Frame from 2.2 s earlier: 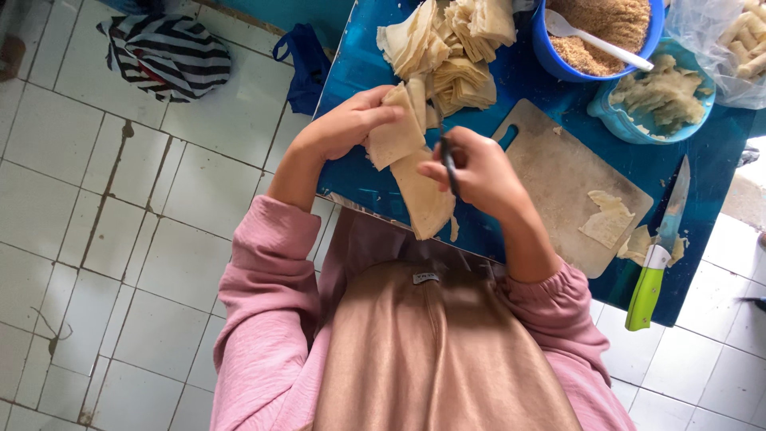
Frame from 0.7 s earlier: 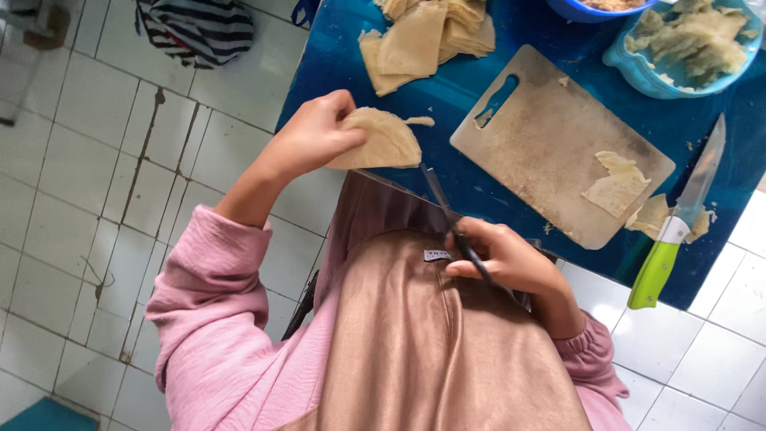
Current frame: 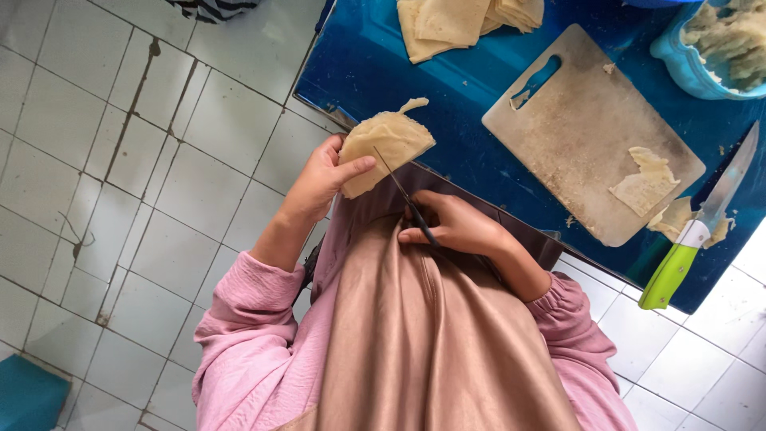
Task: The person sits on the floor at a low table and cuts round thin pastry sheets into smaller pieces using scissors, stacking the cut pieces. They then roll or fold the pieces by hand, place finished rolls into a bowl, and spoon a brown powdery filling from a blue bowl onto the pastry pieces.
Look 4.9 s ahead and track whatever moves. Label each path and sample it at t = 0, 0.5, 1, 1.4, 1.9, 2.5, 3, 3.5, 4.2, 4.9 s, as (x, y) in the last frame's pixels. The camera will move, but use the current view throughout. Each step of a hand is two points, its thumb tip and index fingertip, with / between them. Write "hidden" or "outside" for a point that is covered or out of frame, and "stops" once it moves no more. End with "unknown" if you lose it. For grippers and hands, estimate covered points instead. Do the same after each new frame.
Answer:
black scissors with orange-lined handles: (407, 200) (412, 201) (407, 192) (405, 194) (401, 191) (392, 173) (413, 167) (510, 224) (754, 154) (750, 165)
half-round stack of pastry sheets: (383, 147) (383, 150) (384, 148) (386, 152) (384, 153) (373, 160) (387, 140) (399, 169) outside outside
left hand: (371, 160)/(369, 142) (372, 159)/(374, 140) (374, 161)/(369, 145) (370, 153)/(378, 147) (364, 145)/(379, 146) (359, 146)/(376, 144) (401, 158)/(387, 133) (387, 170)/(392, 155) outside outside
right hand: (401, 239)/(409, 219) (408, 246)/(409, 219) (397, 231)/(412, 214) (391, 229)/(411, 214) (385, 221)/(406, 209) (378, 206)/(392, 197) (393, 201)/(403, 195) (485, 262)/(494, 245) (728, 207)/outside (741, 209)/outside

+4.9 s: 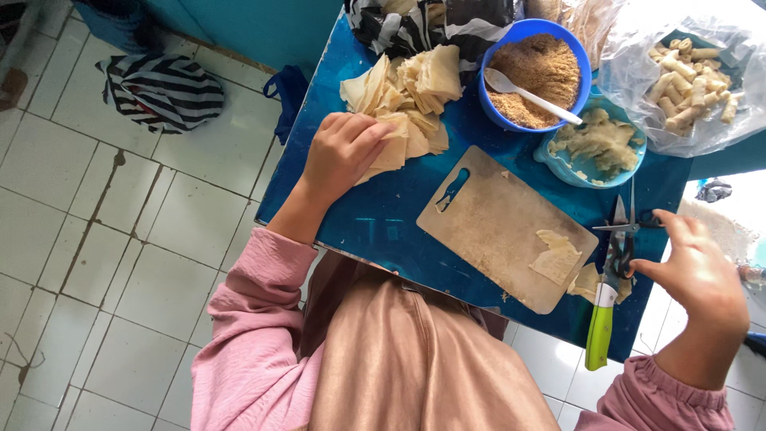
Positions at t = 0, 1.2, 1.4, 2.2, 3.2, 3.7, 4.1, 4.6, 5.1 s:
black scissors with orange-lined handles: (633, 227) (627, 249) stops
half-round stack of pastry sheets: (385, 141) (404, 190) (369, 189) (376, 169) stops
thin pastry wrapper piece: hidden (452, 188) (524, 193) (497, 233) stops
torn pastry scrap: (555, 257) (555, 257) (555, 257) (540, 265) (515, 289) (473, 260) (483, 272) (459, 250) (474, 236)
left hand: (389, 140)/(387, 130) (388, 181)/(401, 183) (366, 178)/(371, 179) (384, 172)/(386, 149) (511, 291)/(523, 270) (476, 273)/(487, 223) (471, 274)/(480, 246) (461, 247)/(460, 240) (465, 230)/(465, 222)
right hand: (635, 265)/(664, 211) (471, 188)/(467, 192) (537, 198)/(537, 197) (550, 288)/(554, 284) (534, 298)/(533, 289) (488, 276)/(488, 268) (532, 267)/(535, 263) (547, 278)/(553, 261) (492, 243)/(495, 241)

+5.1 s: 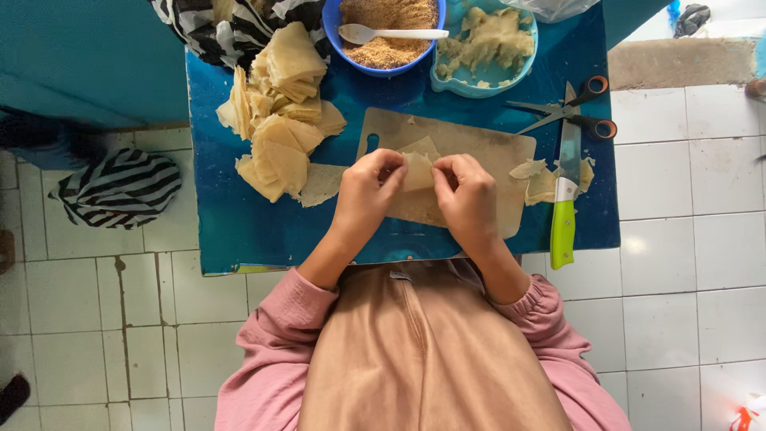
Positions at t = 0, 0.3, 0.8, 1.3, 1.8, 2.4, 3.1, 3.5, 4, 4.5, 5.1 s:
white plastic spoon: (391, 34) (391, 34) (391, 34) (391, 34) (391, 34) (391, 34) (391, 34) (391, 34) (391, 34) (391, 34) (382, 18)
thin pastry wrapper piece: (421, 151) (421, 151) (436, 164) stops
torn pastry scrap: (416, 172) (418, 175) (435, 179) hidden hidden hidden hidden hidden hidden hidden hidden
left hand: (403, 171)/(401, 163) (399, 165)/(391, 143) (419, 164)/(412, 154) (424, 166)/(417, 154) (430, 169)/(411, 159) (428, 168)/(415, 149) (432, 169)/(412, 156) (431, 169)/(412, 157) (426, 167)/(420, 159) (432, 164)/(424, 156) (423, 162)/(423, 128)
right hand: (437, 171)/(438, 168) (443, 172)/(450, 168) (453, 165)/(459, 164) (534, 91)/(508, 57) (533, 96)/(501, 55) (522, 109)/(500, 81) (487, 149)/(454, 138) (483, 151)/(436, 138) (503, 97)/(500, 74) (453, 40)/(470, 2) (371, 8)/(369, 10)

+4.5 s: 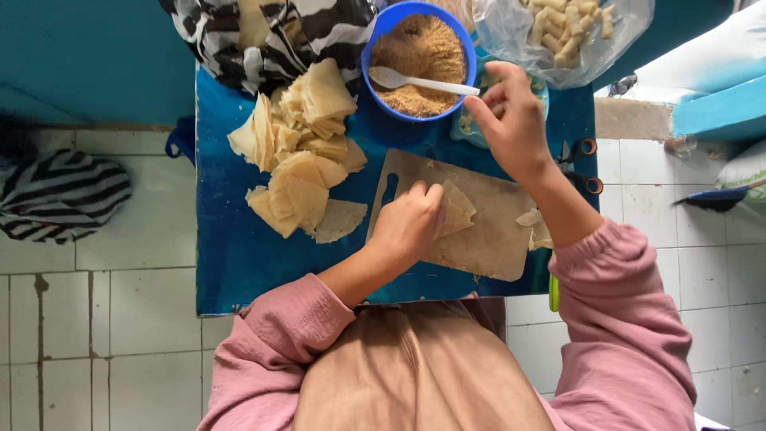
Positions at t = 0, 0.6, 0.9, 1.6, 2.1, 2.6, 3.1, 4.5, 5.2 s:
white plastic spoon: (421, 83) (411, 76) (428, 59) (507, 197) (494, 233) (503, 225) (494, 234) (414, 93) (414, 93)
left hand: (439, 210)/(433, 202) (433, 208)/(436, 177) (433, 208)/(437, 178) (426, 213)/(428, 183) (429, 215)/(425, 194) (437, 215)/(427, 208) (437, 214)/(429, 207) (438, 222)/(433, 217) (425, 240)/(438, 221)
right hand: (471, 103)/(489, 73) (408, 69)/(403, 69) (454, 43)/(437, 51) (544, 188)/(524, 186) (507, 240)/(496, 232) (520, 230)/(507, 224) (512, 240)/(500, 234) (465, 220)/(473, 218) (459, 236)/(453, 225)

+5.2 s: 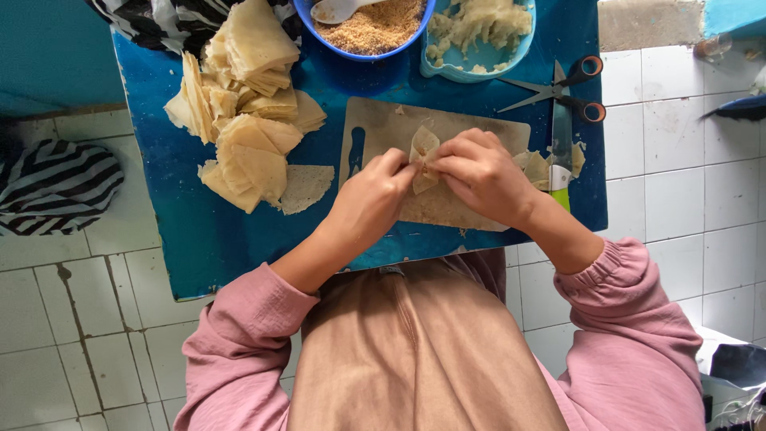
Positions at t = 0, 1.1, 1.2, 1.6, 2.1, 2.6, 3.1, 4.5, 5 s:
thin pastry wrapper piece: (424, 159) (423, 151) (422, 151) (423, 152) (422, 152) (424, 147) (430, 152) (415, 136) (413, 125)
left hand: (405, 188)/(418, 164) (413, 177)/(408, 167) (413, 167)/(408, 162) (412, 159)/(404, 155) (406, 169)/(403, 162) (409, 165)/(416, 154) (420, 158)/(416, 152) (388, 152)/(394, 107) (339, 186)/(319, 142)
right hand: (444, 178)/(434, 166) (432, 169)/(433, 161) (432, 167)/(435, 161) (432, 167)/(437, 161) (432, 159)/(440, 154) (431, 167)/(434, 158) (436, 168)/(439, 155) (432, 148)/(427, 126) (427, 132)/(424, 110)

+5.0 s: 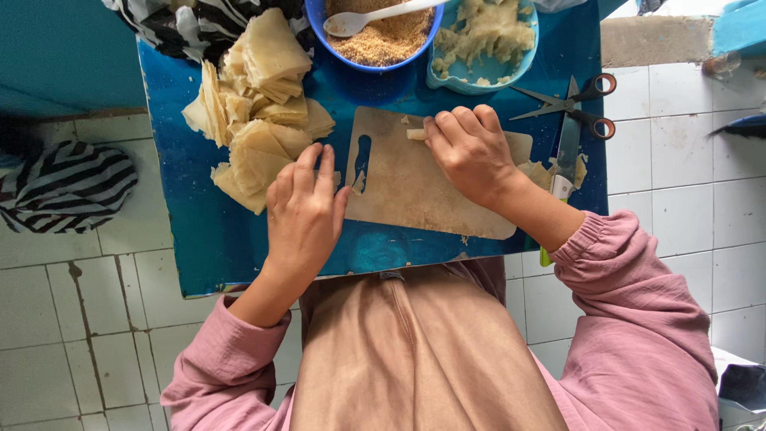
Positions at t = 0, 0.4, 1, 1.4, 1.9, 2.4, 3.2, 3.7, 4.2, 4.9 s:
half-round stack of pastry sheets: (261, 157) (269, 145) (271, 139) (269, 139) (274, 129) stops
thin triangular pastry piece: hidden hidden hidden hidden hidden (312, 140) (399, 166) (426, 157) (416, 151) (416, 151)
left hand: (344, 191)/(327, 148) (274, 171)/(261, 148) (258, 159)/(242, 143) (269, 164)/(250, 141) (274, 150)/(247, 103) (297, 142)/(322, 118) (386, 161)/(396, 136) (405, 159)/(405, 146) (384, 160)/(378, 141) (281, 160)/(271, 148)
right hand: (432, 141)/(429, 120) outside (284, 155)/(284, 139) (279, 131)/(269, 116) (287, 129)/(265, 99) (319, 139)/(325, 128) (429, 168)/(421, 141) (439, 147)/(439, 138) (470, 110)/(475, 105) (263, 119)/(260, 108)

